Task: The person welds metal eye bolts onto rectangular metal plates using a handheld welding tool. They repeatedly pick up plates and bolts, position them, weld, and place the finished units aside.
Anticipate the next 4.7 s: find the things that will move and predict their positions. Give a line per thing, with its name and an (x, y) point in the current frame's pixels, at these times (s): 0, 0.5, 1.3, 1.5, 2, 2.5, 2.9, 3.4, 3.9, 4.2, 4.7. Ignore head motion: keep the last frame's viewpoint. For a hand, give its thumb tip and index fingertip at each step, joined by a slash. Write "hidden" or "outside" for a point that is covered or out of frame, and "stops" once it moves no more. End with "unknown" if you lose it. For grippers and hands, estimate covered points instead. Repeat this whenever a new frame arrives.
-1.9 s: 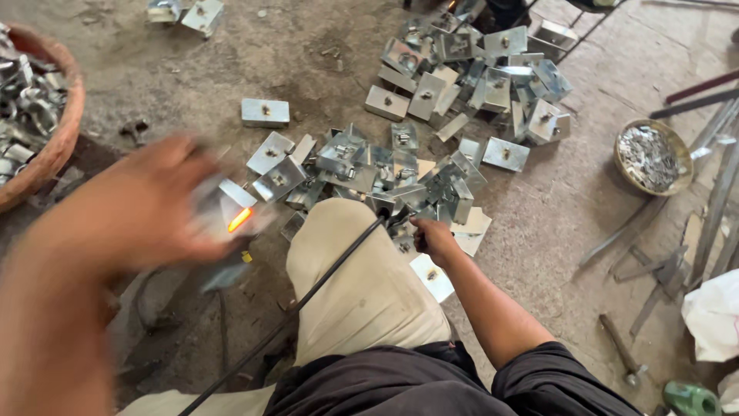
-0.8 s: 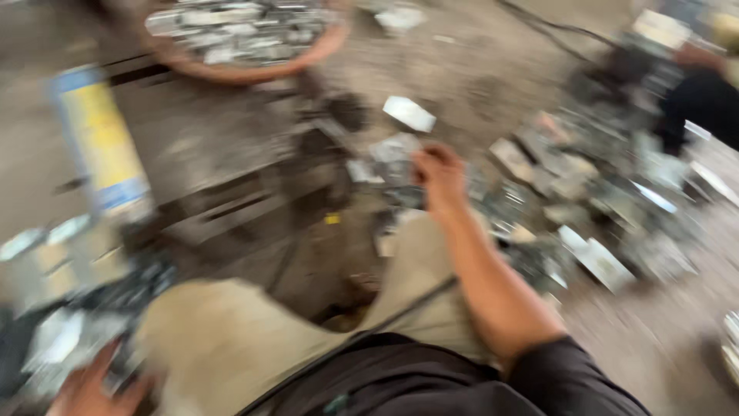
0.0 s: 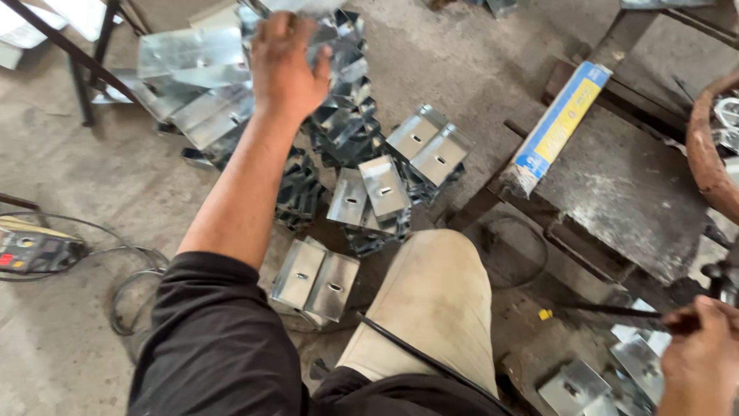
slotted rectangular metal plate: (383, 187) (378, 193) (454, 188) (553, 219) (592, 232) (600, 254) stops
metal eye bolt ring with bracket: hidden hidden hidden hidden hidden hidden outside (679, 312) (635, 214) (617, 228) (620, 228)
ball-peen hammer: (727, 289) (702, 289) (710, 294) (704, 301) (698, 323) (698, 323) (698, 323) (698, 323) (707, 309) (700, 313) outside
left hand: (330, 59)/(319, 34) (385, 222)/(390, 212) (431, 180)/(449, 168) (527, 221)/(548, 200) (581, 270)/(591, 253) outside/(732, 183) outside (677, 315)/(692, 307) (644, 208)/(637, 205) (625, 209)/(626, 205) (633, 210)/(629, 205)
right hand: (701, 303)/(704, 308) (688, 309)/(692, 314) (696, 315)/(699, 316) (675, 313)/(673, 314) (630, 304)/(630, 304) (635, 307)/(630, 307) (641, 312)/(639, 307) (646, 323)/(677, 296) (675, 330)/(727, 329) (672, 339)/(686, 341) outside

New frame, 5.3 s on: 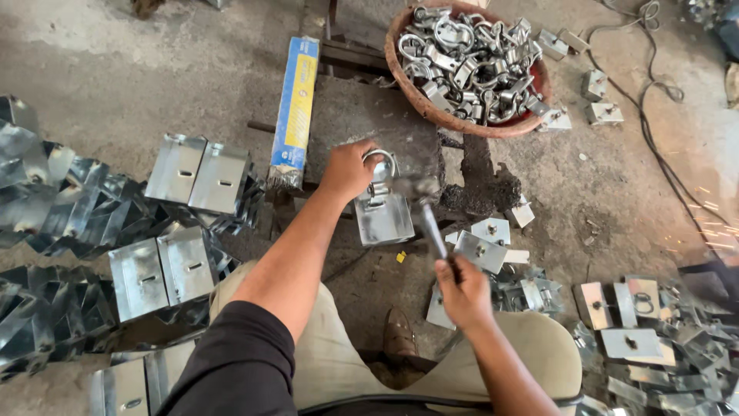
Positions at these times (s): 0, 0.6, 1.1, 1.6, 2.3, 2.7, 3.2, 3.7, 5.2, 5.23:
slotted rectangular metal plate: (382, 208) (387, 207) (382, 159) (388, 155) (388, 149) stops
metal eye bolt ring with bracket: (379, 176) (385, 188) (383, 157) (388, 146) (389, 148) (389, 148) (389, 148) (389, 148) hidden hidden
ball-peen hammer: (431, 225) (481, 221) (480, 203) (493, 208) stops
black welding electrode holder with cable: hidden hidden hidden hidden (644, 279) (492, 215) (449, 215) (443, 216) (456, 216) (462, 215)
left hand: (382, 154)/(379, 146) (382, 173)/(382, 161) (374, 210)/(378, 192) (391, 146)/(382, 138) (383, 140)/(382, 134) (381, 142)/(380, 136) (378, 138)/(380, 132) (378, 140)/(378, 133) (373, 135)/(375, 129) (373, 135)/(375, 129)
right hand: (442, 262)/(444, 263) (480, 254)/(487, 248) (472, 240)/(483, 222) (560, 306)/(583, 301) (670, 299)/(638, 274) (472, 225)/(480, 221) (419, 232)/(448, 218) (414, 233)/(444, 217) (424, 227)/(456, 214) (428, 227)/(461, 214)

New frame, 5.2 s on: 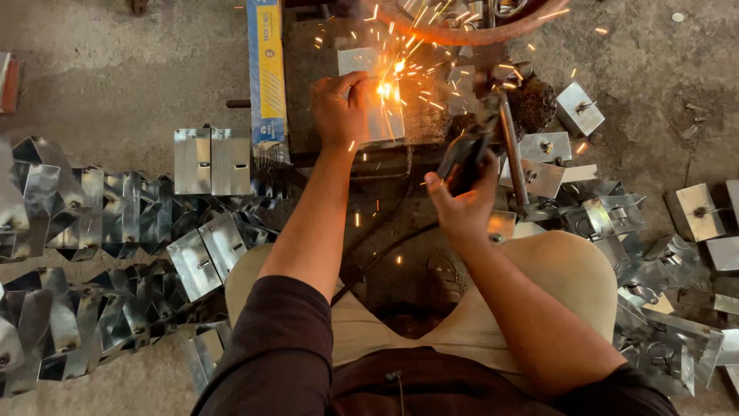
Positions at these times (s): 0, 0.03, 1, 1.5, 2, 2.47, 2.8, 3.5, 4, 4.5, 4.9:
slotted rectangular metal plate: (372, 95) (372, 95) (359, 96) (395, 111) (391, 134) (398, 124) stops
metal eye bolt ring with bracket: hidden hidden (385, 121) (388, 98) (392, 133) hidden hidden hidden hidden (394, 132) (394, 132)
black welding electrode holder with cable: (469, 153) (476, 150) (517, 156) (541, 157) (500, 162) (475, 171) (478, 169) (475, 170) (477, 168) (458, 204) (372, 221)
left hand: (362, 85)/(362, 78) (362, 85)/(362, 78) (352, 130)/(323, 117) (347, 157)/(402, 148) (341, 171)/(336, 100) (350, 165)/(342, 94) (350, 163)/(342, 90) (350, 161)/(341, 88) (348, 157)/(337, 86) (409, 215)/(400, 188) (438, 257)/(445, 241)
right hand: (432, 176)/(469, 150) (437, 174)/(475, 149) (483, 164)/(527, 139) (504, 169)/(542, 147) (473, 182)/(513, 145) (454, 187)/(489, 149) (455, 184)/(486, 150) (454, 185)/(484, 152) (455, 184)/(485, 150) (450, 210)/(473, 179) (378, 235)/(377, 209)

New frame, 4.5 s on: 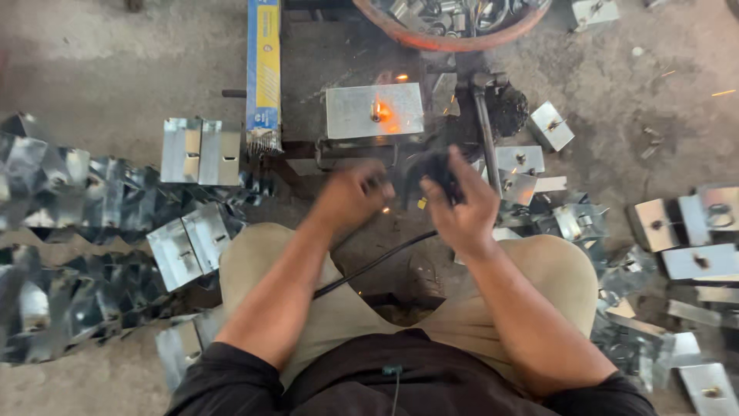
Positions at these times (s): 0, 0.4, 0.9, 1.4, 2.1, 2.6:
black welding electrode holder with cable: (434, 176) (354, 190) (358, 173) (357, 172) (357, 172) (413, 146)
left hand: (386, 197)/(378, 173) (410, 246)/(417, 231) (416, 235)/(420, 213) (419, 233)/(422, 215) (421, 233)/(423, 212) (415, 227)/(414, 198)
right hand: (427, 182)/(449, 151) (359, 205)/(359, 178) (361, 191)/(360, 163) (364, 190)/(362, 163) (364, 190)/(359, 162) (414, 158)/(427, 133)

